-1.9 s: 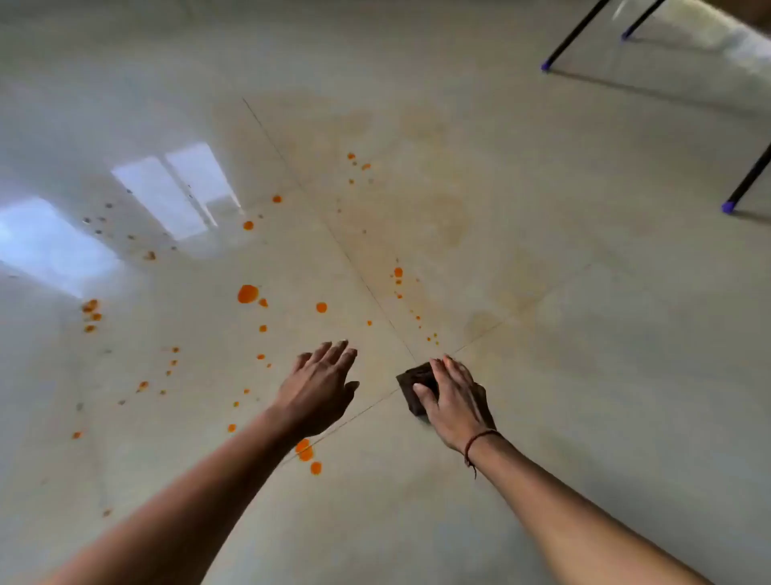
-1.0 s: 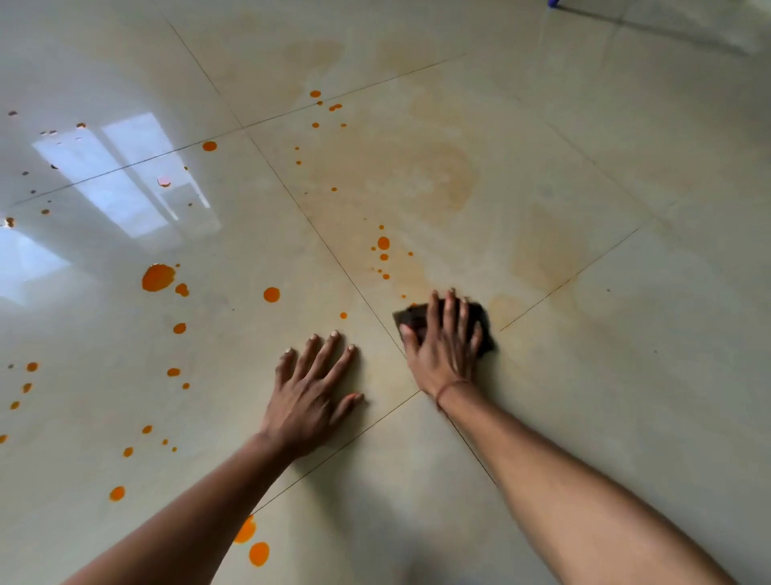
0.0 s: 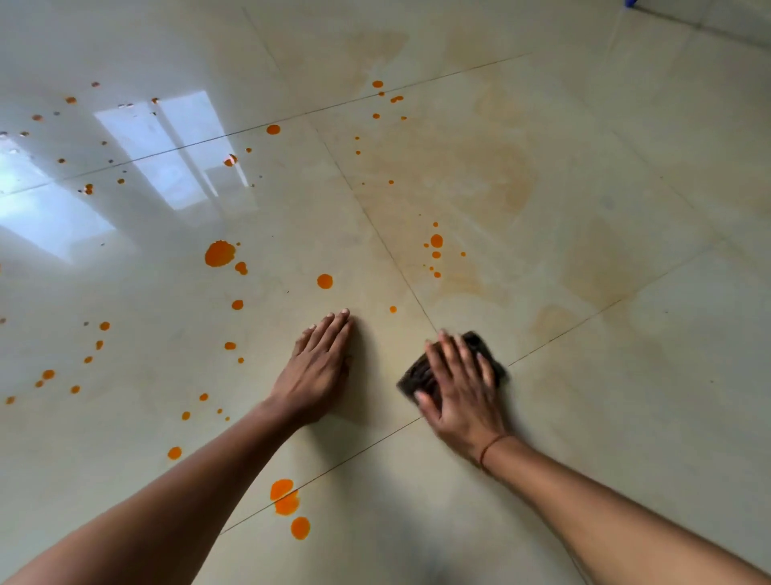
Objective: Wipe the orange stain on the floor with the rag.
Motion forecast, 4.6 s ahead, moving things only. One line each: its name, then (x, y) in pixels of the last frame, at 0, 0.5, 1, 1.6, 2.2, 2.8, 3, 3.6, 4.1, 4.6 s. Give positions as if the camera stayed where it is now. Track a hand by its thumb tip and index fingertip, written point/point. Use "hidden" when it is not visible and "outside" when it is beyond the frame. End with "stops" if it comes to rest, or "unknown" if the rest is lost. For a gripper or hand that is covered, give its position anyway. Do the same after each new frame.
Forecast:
dark brown plaid rag: (453, 373) (398, 311) (386, 419) (349, 390) (337, 486) (326, 503) (265, 438) (233, 435) (192, 423) (197, 546)
left hand: (348, 355)/(349, 313) (320, 353)/(314, 312) (309, 365)/(309, 321) (274, 404)/(284, 360) (226, 448)/(246, 397) (205, 476)/(172, 413) (179, 485)/(109, 422) (145, 518)/(93, 427) (116, 484)/(90, 430) (36, 553)/(56, 485)
right hand: (420, 389)/(434, 341) (363, 322)/(387, 287) (350, 451)/(362, 391) (311, 413)/(332, 362) (306, 526)/(306, 456) (302, 561)/(294, 483) (232, 480)/(244, 415) (199, 477)/(200, 409) (162, 468)/(167, 403) outside/(158, 549)

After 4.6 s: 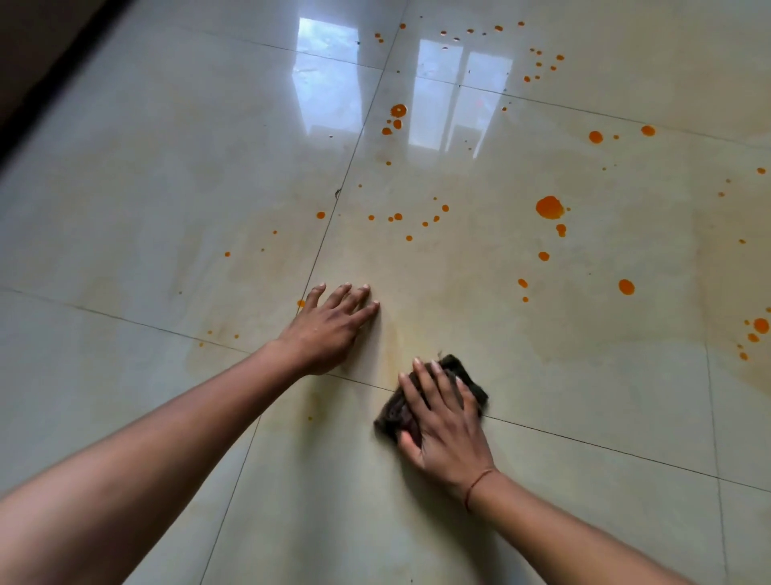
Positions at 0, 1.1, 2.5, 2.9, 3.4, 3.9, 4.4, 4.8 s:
dark brown plaid rag: (431, 402) (383, 408) (314, 388) (282, 370) (245, 324) (218, 348) (217, 339) (241, 319)
left hand: (351, 324)/(377, 292) (270, 379)/(248, 329) (200, 363)/(172, 324) (200, 360)/(163, 322) (185, 360)/(158, 321) (146, 360)/(133, 322) stops
right hand: (402, 439)/(404, 381) (357, 444)/(355, 388) (296, 426)/(282, 375) (264, 407)/(253, 357) (225, 358)/(220, 312) (194, 385)/(189, 336) (197, 374)/(192, 327) (225, 350)/(218, 308)

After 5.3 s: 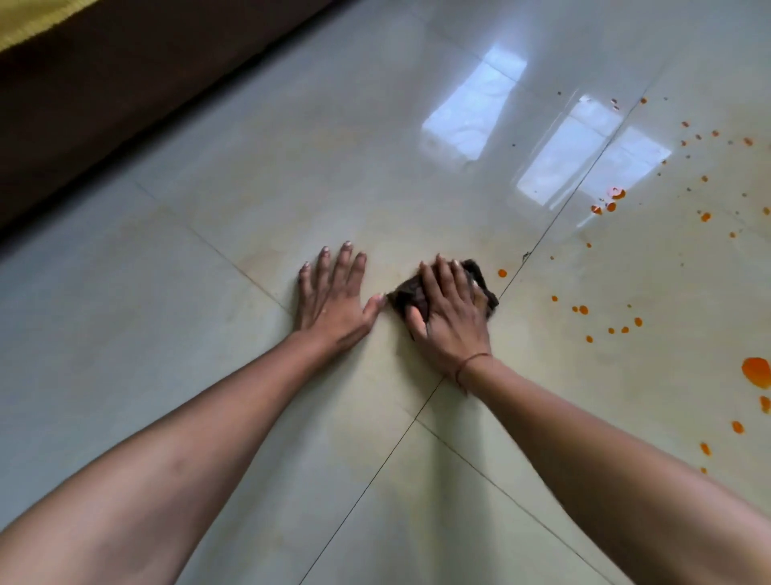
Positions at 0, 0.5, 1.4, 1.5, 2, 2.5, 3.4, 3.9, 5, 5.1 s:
dark brown plaid rag: (442, 296) (440, 308) (513, 307) (526, 276) (582, 372) (642, 342) (624, 335) (585, 257) (723, 483) (741, 468)
left hand: (381, 294)/(362, 249) (376, 286)/(362, 247) (456, 290)/(443, 247) (466, 284)/(453, 246) (480, 290)/(456, 244) (562, 311)/(546, 263) (554, 303)/(535, 259) (545, 303)/(525, 256) (654, 355)/(645, 304) (673, 362)/(671, 309)
right hand: (411, 307)/(429, 267) (409, 321)/(422, 278) (480, 309)/(500, 272) (492, 274)/(517, 246) (545, 378)/(566, 338) (607, 327)/(633, 305) (592, 336)/(607, 298) (557, 266)/(554, 231) (674, 479)/(708, 441) (699, 459)/(729, 427)

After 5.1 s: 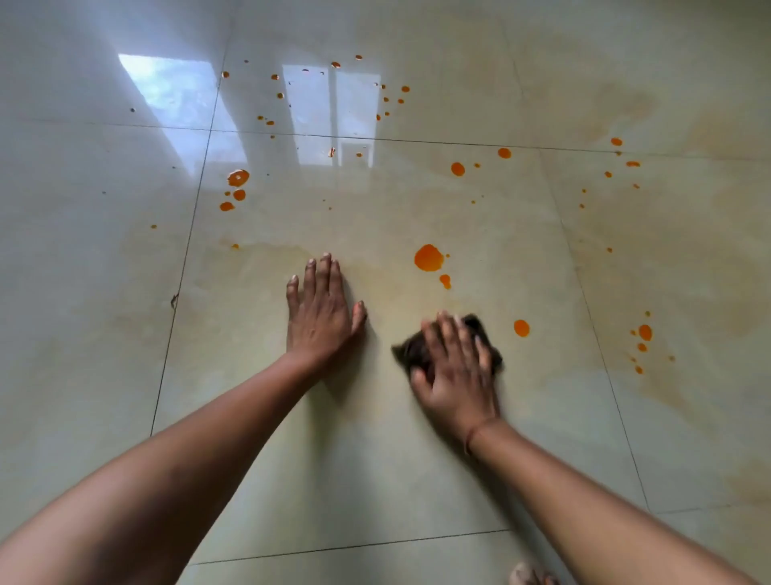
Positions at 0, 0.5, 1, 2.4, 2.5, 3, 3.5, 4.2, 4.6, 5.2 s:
dark brown plaid rag: (448, 350) (457, 291) (468, 321) (429, 288) (439, 266) (537, 316) (586, 345) (640, 369) (648, 342) (613, 273)
left hand: (358, 301)/(330, 258) (379, 279)/(349, 245) (372, 279)/(349, 248) (365, 281)/(349, 247) (364, 279)/(349, 245) (457, 283)/(422, 242) (487, 294)/(455, 250) (552, 296)/(525, 250) (562, 295)/(528, 251) (559, 301)/(536, 220)
right hand: (416, 369)/(430, 320) (426, 303)/(445, 266) (443, 348)/(448, 300) (413, 325)/(397, 284) (419, 286)/(410, 249) (505, 320)/(521, 289) (552, 360)/(563, 321) (605, 378)/(620, 341) (615, 351)/(624, 312) (583, 279)/(596, 252)

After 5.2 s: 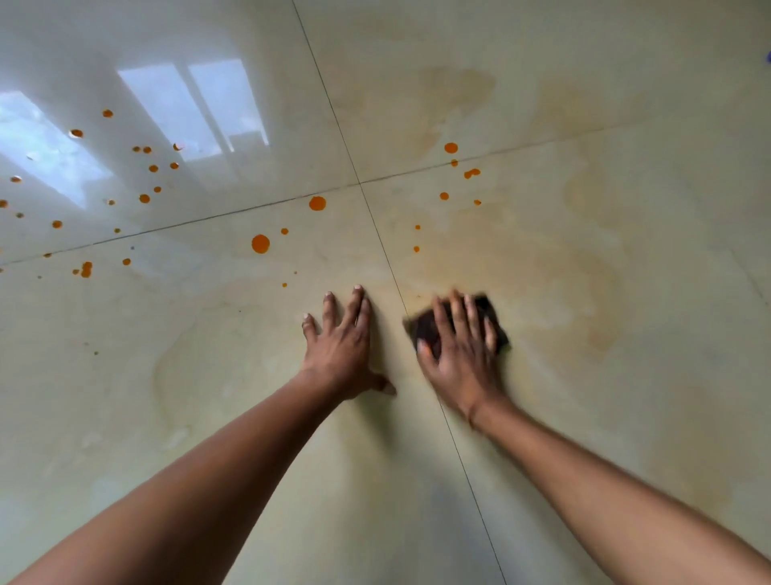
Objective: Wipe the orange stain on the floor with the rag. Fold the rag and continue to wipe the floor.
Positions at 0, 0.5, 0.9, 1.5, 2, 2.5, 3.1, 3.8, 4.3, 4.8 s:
dark brown plaid rag: (457, 329) (441, 330) (441, 299) (443, 349) (442, 315) (473, 349) hidden hidden hidden hidden
left hand: (397, 387)/(360, 290) (396, 390)/(360, 291) (393, 392)/(359, 291) (394, 392)/(358, 292) (394, 393)/(359, 292) (430, 311)/(398, 309) unknown
right hand: (424, 347)/(439, 303) (410, 352)/(419, 306) (406, 312)/(421, 272) (410, 375)/(421, 326) (408, 330)/(423, 291) (483, 310)/(466, 334) unknown

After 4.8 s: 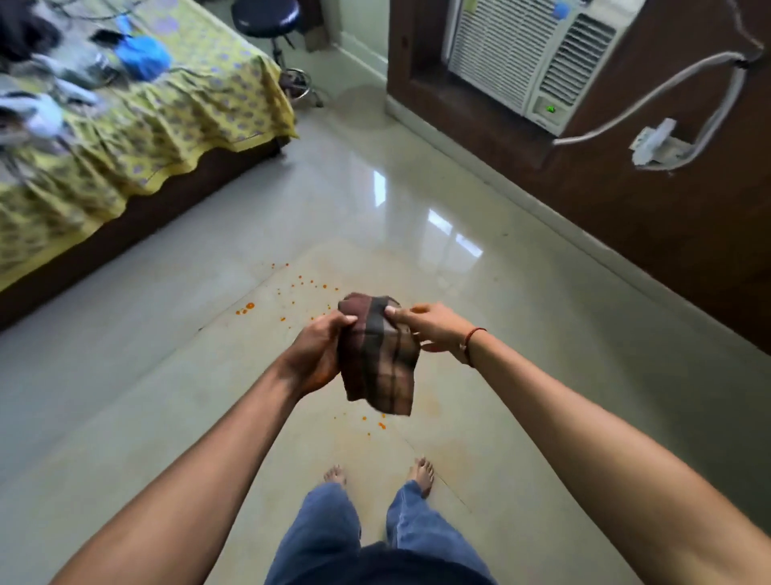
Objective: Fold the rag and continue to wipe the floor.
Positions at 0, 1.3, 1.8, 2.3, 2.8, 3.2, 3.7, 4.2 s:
dark brown plaid rag: (378, 352) (352, 387) (355, 379) (359, 375) (356, 381) (373, 382) (392, 382) (394, 421)
left hand: (356, 320)/(378, 313) (340, 374)/(333, 352) (345, 379)/(334, 360) (343, 351)/(343, 363) (340, 348)/(340, 357) (364, 374)/(365, 372) (372, 401)/(367, 390) (345, 403)/(339, 391)
right hand: (384, 310)/(395, 326) (368, 372)/(370, 353) (368, 370)/(367, 350) (379, 352)/(383, 357) (350, 410)/(351, 370) (380, 375)/(377, 367) (397, 389)/(392, 379) (396, 437)/(381, 424)

